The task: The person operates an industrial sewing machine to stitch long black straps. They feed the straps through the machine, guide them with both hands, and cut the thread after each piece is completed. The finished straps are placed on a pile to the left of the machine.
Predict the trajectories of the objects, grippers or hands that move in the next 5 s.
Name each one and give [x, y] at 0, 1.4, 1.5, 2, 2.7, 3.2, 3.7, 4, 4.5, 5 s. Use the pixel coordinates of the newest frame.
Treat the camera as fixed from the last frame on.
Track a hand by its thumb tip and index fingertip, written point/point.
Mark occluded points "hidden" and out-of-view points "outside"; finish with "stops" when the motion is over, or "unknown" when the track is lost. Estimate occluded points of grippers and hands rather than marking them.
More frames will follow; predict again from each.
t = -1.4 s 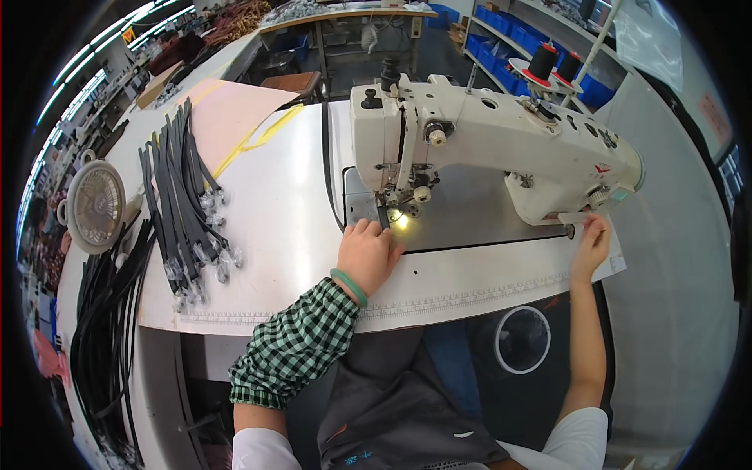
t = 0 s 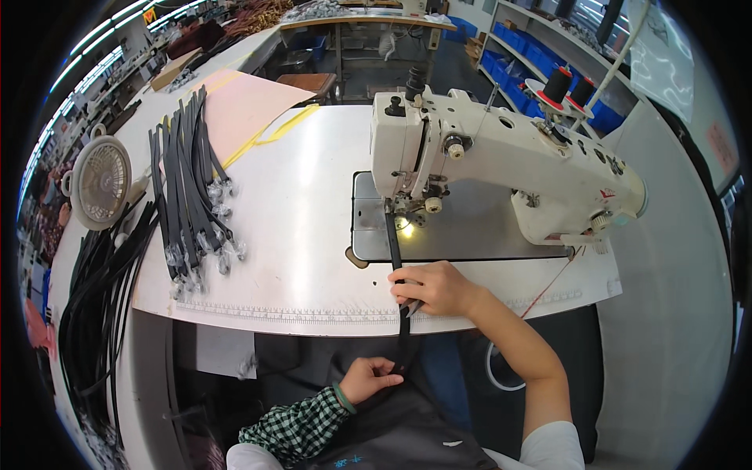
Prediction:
black strap with wrapped clasp: [403, 323] [399, 251] [398, 252] [396, 253] [395, 252] [394, 247] [395, 246] [394, 243] [395, 240] [394, 228]
thread snips on red string: [414, 308] [418, 304] [417, 303] [413, 305] [410, 307] [411, 307] [413, 307] [414, 307] [419, 299] [421, 266]
left hand: [401, 378]/[392, 376] [391, 260]/[395, 236] [389, 260]/[393, 240] [387, 261]/[389, 253] [383, 261]/[387, 235] stops
right hand: [402, 302]/[403, 293] [408, 303]/[403, 289] [408, 302]/[402, 288] [403, 303]/[401, 289] [400, 304]/[400, 292] [402, 303]/[400, 291] [403, 303]/[402, 293] [404, 304]/[402, 292] [420, 285]/[406, 278] [421, 261]/[404, 249]

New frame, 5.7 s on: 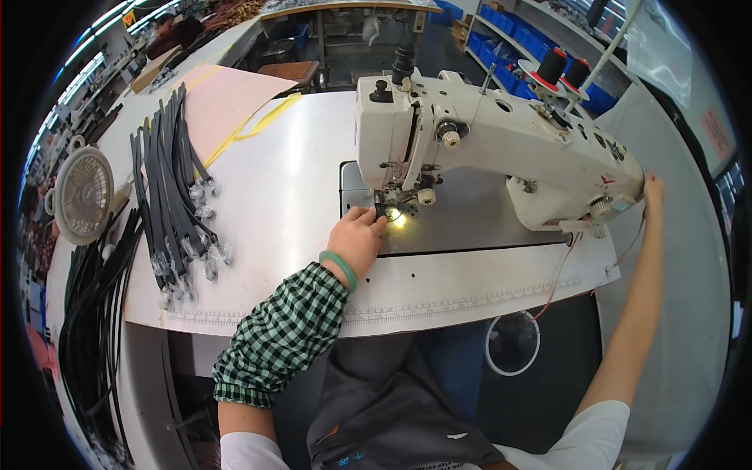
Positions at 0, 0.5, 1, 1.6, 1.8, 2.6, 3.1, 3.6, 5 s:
right hand: [647, 171]/[649, 172] [633, 198]/[630, 198] [643, 195]/[633, 193] [640, 173]/[634, 181] [639, 185]/[633, 189] [642, 190]/[636, 193] [640, 166]/[638, 173] [641, 181]/[633, 186] [639, 178]/[633, 181]

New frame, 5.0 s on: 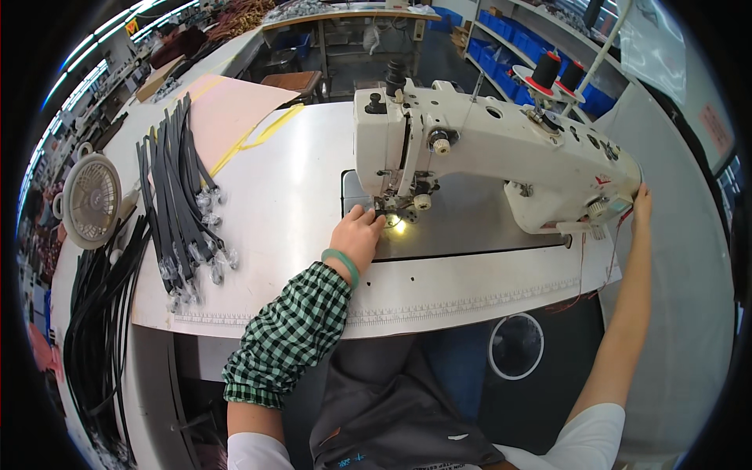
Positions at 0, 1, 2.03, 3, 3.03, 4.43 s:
black strap with wrapped clasp: [380, 211] [342, 144] [322, 141] hidden hidden hidden
black strap with wrapped clasp: hidden hidden [241, 269] [383, 299] stops
thread snips on red string: hidden hidden [420, 335] [421, 363] [441, 353] hidden
left hand: [375, 231]/[379, 222] [343, 205]/[350, 193] [370, 327]/[364, 327] [366, 242]/[373, 214] [361, 242]/[370, 217] [366, 241]/[381, 224]
right hand: [643, 181]/[637, 185] [646, 173]/[641, 176] [422, 310]/[395, 305] [407, 358]/[403, 349] [441, 333]/[437, 324] [636, 178]/[632, 186]

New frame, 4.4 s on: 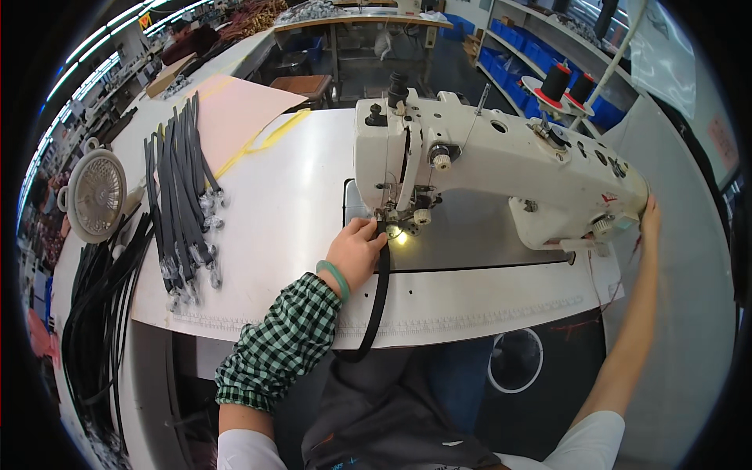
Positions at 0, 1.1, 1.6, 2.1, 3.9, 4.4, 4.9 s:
black strap with wrapped clasp: [377, 311] [380, 320] [378, 319] [378, 318] [378, 319] [378, 322] [393, 319]
left hand: [368, 250]/[383, 234] [374, 246]/[387, 229] [375, 249]/[385, 229] [372, 252]/[382, 235] [374, 244]/[388, 232] [374, 244]/[386, 233] [376, 257]/[384, 249]
right hand: [644, 195]/[640, 202] [651, 195]/[648, 200] [649, 220]/[643, 214] [645, 190]/[641, 195] [649, 211]/[642, 209] [651, 193]/[650, 197] [621, 225]/[623, 218]

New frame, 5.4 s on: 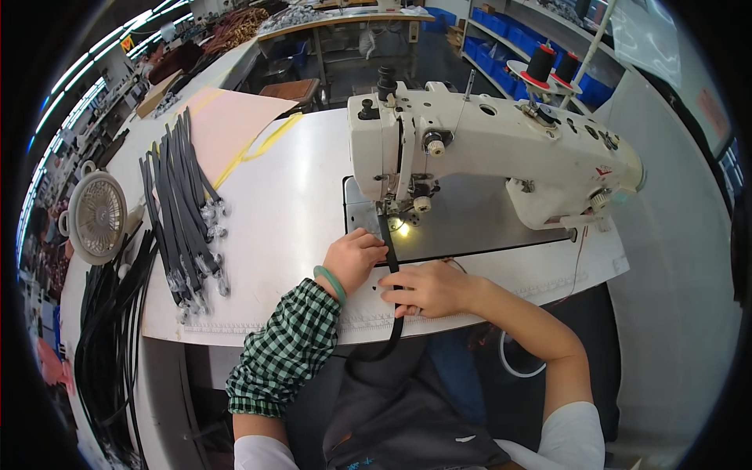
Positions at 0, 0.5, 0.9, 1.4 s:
black strap with wrapped clasp: [398, 315] [404, 306] [404, 299] [395, 301]
thread snips on red string: [414, 310] [416, 306] [436, 275] [431, 259]
left hand: [377, 258]/[384, 249] [365, 244]/[381, 235] [382, 167]/[373, 148] [336, 202]/[331, 190]
right hand: [400, 315]/[395, 300] [402, 308]/[398, 290] [418, 278]/[409, 262] [420, 257]/[421, 245]

